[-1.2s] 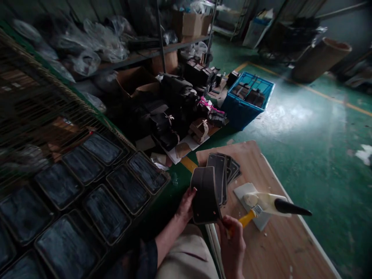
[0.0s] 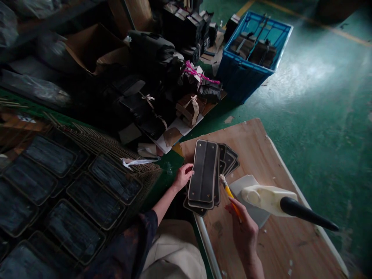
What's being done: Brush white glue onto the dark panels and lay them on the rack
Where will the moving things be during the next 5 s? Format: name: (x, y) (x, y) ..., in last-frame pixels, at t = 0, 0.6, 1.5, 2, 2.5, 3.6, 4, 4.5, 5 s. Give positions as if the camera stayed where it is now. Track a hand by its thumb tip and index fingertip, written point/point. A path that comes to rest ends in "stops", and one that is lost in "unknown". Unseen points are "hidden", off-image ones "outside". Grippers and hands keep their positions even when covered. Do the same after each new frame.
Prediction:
yellow-handled glue brush: (230, 195) (225, 180) (178, 148) (176, 152) (172, 149) (231, 162) (221, 185) (226, 176) (211, 203)
left hand: (194, 172)/(195, 167) (186, 167)/(186, 169) (159, 180)/(173, 172) (174, 187)/(176, 169) (163, 176)/(166, 176) (188, 196)/(182, 195) (190, 194)/(186, 197) stops
right hand: (231, 208)/(229, 199) (223, 186)/(224, 179) (174, 148)/(172, 145) (179, 153)/(176, 151) (172, 150)/(170, 147) (228, 166)/(228, 161) (218, 190)/(216, 185) (223, 177)/(221, 173) (209, 203)/(204, 198)

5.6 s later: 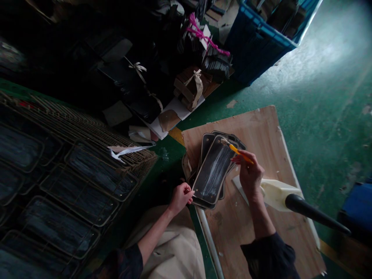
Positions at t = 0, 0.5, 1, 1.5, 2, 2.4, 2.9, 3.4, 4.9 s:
yellow-handled glue brush: (235, 150) (207, 200) (215, 187) (236, 156) (239, 150) (235, 149) (240, 157) (244, 176) (236, 161)
right hand: (240, 159)/(238, 153) (213, 210)/(207, 204) (223, 191)/(219, 186) (242, 162)/(241, 158) (239, 157)/(239, 151) (238, 156)/(238, 151) (241, 167)/(241, 162) (246, 186)/(246, 180) (243, 167)/(241, 163)

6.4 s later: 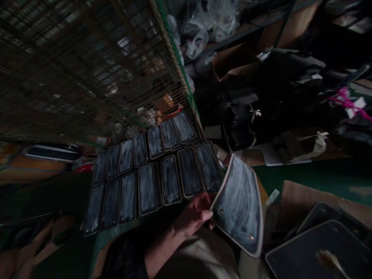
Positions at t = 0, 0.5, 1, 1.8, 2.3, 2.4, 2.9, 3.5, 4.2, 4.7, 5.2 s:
yellow-handled glue brush: hidden hidden (285, 255) outside outside outside outside outside outside outside outside
dark rounded rectangular panel: (239, 205) (170, 179) stops
left hand: (212, 213)/(208, 208) (158, 205)/(154, 208) (164, 211)/(162, 216) (258, 244)/(249, 239) (269, 236)/(259, 237) (269, 242)/(264, 235) (272, 246)/(268, 243) (277, 263)/(268, 260) (282, 264)/(270, 261) stops

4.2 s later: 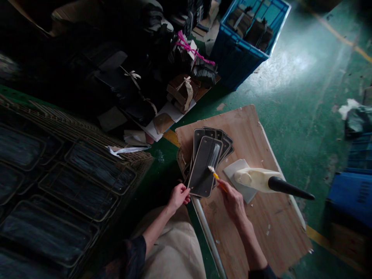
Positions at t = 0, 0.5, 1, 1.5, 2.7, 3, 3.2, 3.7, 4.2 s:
yellow-handled glue brush: (217, 177) (219, 158) (207, 191) (212, 145) (198, 200) (214, 198) (221, 182) (220, 187) (216, 162)
right hand: (221, 189)/(217, 181) (225, 168)/(221, 161) (213, 203)/(208, 197) (216, 153)/(212, 148) (203, 209)/(200, 204) (221, 204)/(217, 199) (227, 189)/(224, 184) (224, 191)/(222, 188) (221, 166)/(219, 163)

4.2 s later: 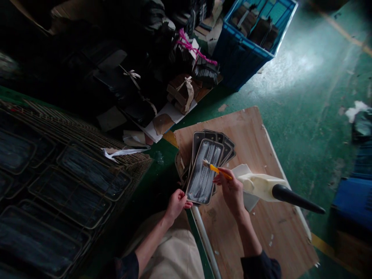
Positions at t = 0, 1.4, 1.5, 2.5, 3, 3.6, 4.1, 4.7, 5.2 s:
yellow-handled glue brush: (216, 170) (216, 165) (208, 181) hidden hidden (197, 207) (218, 157) (230, 168) (222, 151)
dark rounded rectangular panel: (205, 171) (205, 171) (206, 171) (202, 195) (64, 198) (57, 206) stops
left hand: (190, 195)/(184, 197) (190, 194)/(185, 194) (190, 194)/(185, 195) (174, 224)/(183, 200) outside/(26, 256) (70, 249)/(67, 248) (183, 202)/(178, 203) (194, 190)/(194, 189) (191, 190)/(191, 187)
right hand: (222, 175)/(219, 170) (222, 172)/(219, 167) (213, 189)/(210, 183) unknown

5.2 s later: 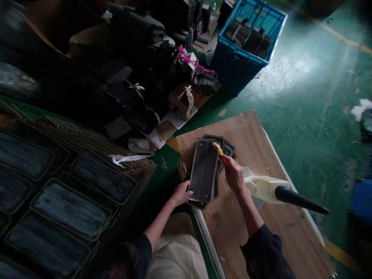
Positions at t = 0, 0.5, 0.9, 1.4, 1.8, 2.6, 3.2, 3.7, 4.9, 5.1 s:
yellow-handled glue brush: (221, 153) (210, 198) (215, 182) (211, 157) (206, 201) (206, 178) (206, 156) (206, 147) (209, 158) (203, 175)
left hand: (194, 193)/(193, 190) (193, 193)/(192, 190) (192, 193)/(194, 190) (192, 192)/(193, 189) (192, 193)/(192, 190) (190, 191)/(192, 191) (191, 192)/(191, 176) stops
right hand: (224, 162)/(221, 157) (217, 211)/(209, 204) (222, 186)/(216, 182) (215, 167)/(211, 162) (212, 209)/(206, 205) (211, 177)/(209, 176) (211, 165)/(207, 161) (213, 156)/(208, 152) (213, 166)/(209, 162) (208, 185)/(204, 180)

